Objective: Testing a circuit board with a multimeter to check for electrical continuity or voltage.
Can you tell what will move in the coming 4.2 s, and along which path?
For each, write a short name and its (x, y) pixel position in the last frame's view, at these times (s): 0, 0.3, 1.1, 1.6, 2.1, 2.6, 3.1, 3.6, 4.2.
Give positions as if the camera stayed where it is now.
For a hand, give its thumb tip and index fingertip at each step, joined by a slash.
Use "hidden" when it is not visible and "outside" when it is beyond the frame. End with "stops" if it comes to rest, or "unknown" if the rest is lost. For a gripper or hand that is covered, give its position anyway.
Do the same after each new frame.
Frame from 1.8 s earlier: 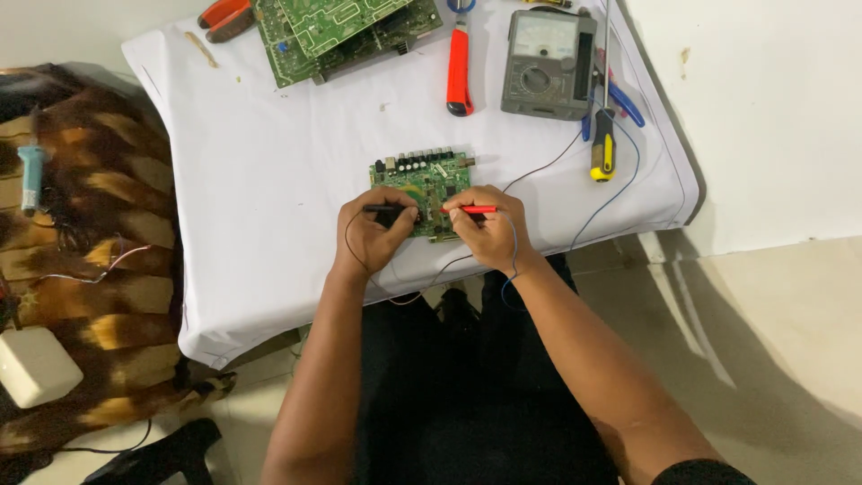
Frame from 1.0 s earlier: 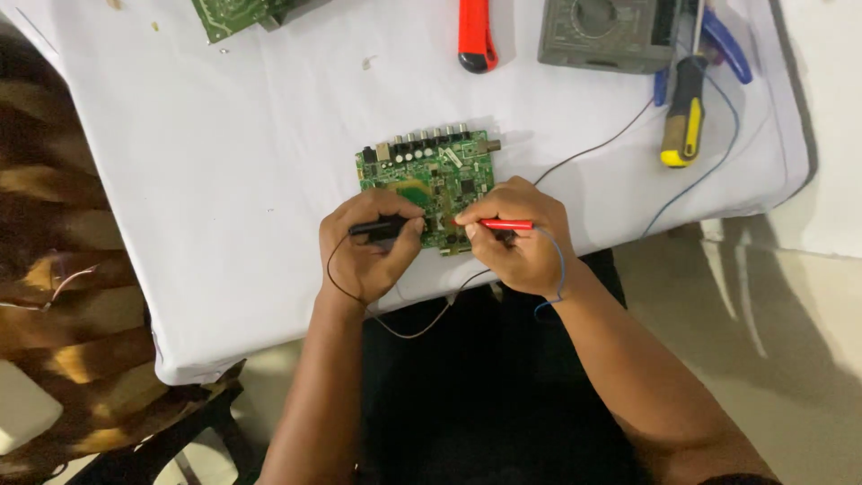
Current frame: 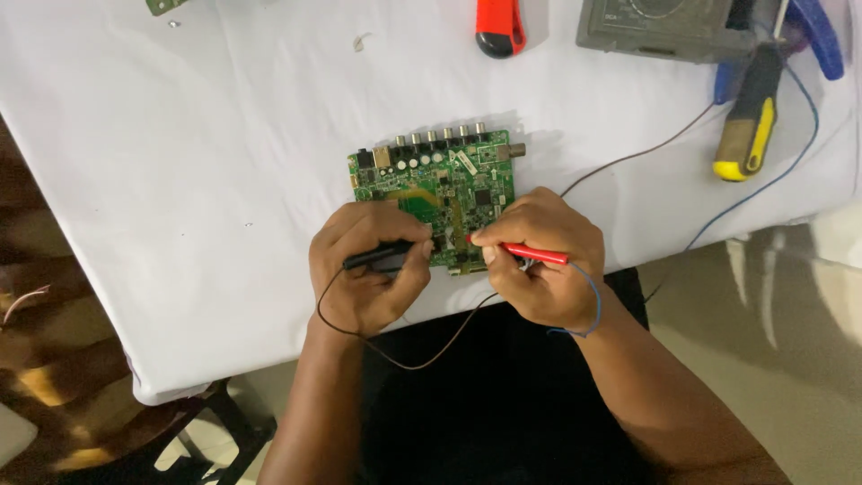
red multimeter probe: (523, 251) (524, 258) (528, 231) (511, 235) (510, 237) (545, 223) (512, 233) (525, 236) (522, 231)
black multimeter probe: (381, 253) (382, 253) (381, 248) (397, 243) (400, 239) (431, 226) (400, 232) (400, 238) (403, 239)
left hand: (430, 242)/(426, 233) (428, 243)/(427, 234) (425, 243)/(419, 235) (427, 235)/(423, 228) (435, 236)/(429, 227) (458, 223)/(457, 207) (436, 226)/(430, 213) (437, 233)/(433, 223) (438, 233)/(437, 223)
right hand: (487, 240)/(477, 245) (489, 253)/(481, 251) (504, 229)/(498, 222) (490, 235)/(483, 234) (487, 237)/(479, 233) (519, 225)/(510, 218) (488, 233)/(483, 227) (507, 235)/(498, 232) (502, 232)/(492, 225)

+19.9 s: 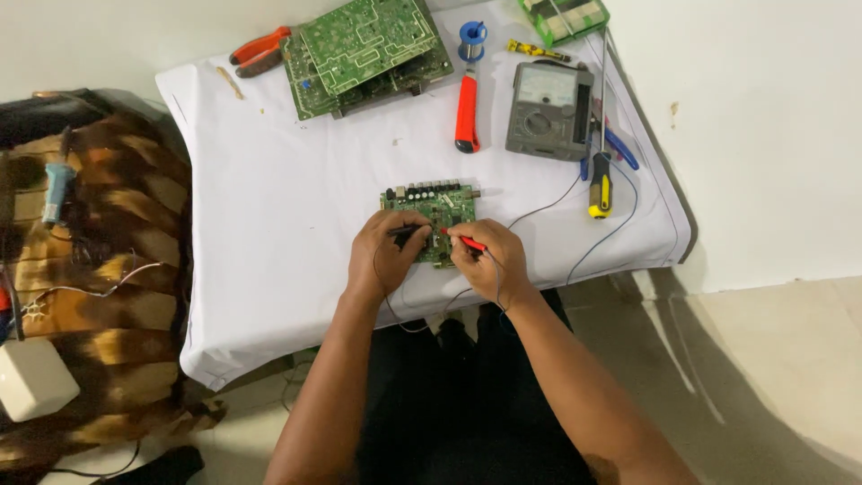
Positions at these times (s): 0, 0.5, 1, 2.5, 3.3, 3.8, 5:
red multimeter probe: (466, 240) (465, 241) (465, 243) (469, 239) (491, 221) (491, 223) (479, 229)
black multimeter probe: (404, 230) (404, 229) (406, 229) (403, 230) (382, 219) (382, 223) (384, 227)
left hand: (429, 230)/(424, 223) (428, 229)/(424, 223) (429, 230)/(425, 221) (426, 231)/(423, 222) (400, 214)/(397, 210) (406, 216)/(398, 212) (409, 221)/(402, 214)
right hand: (454, 237)/(452, 233) (452, 237)/(449, 234) (452, 239)/(449, 236) (457, 236)/(454, 233) (483, 216)/(478, 214) (478, 218)/(476, 215) (467, 227)/(465, 223)

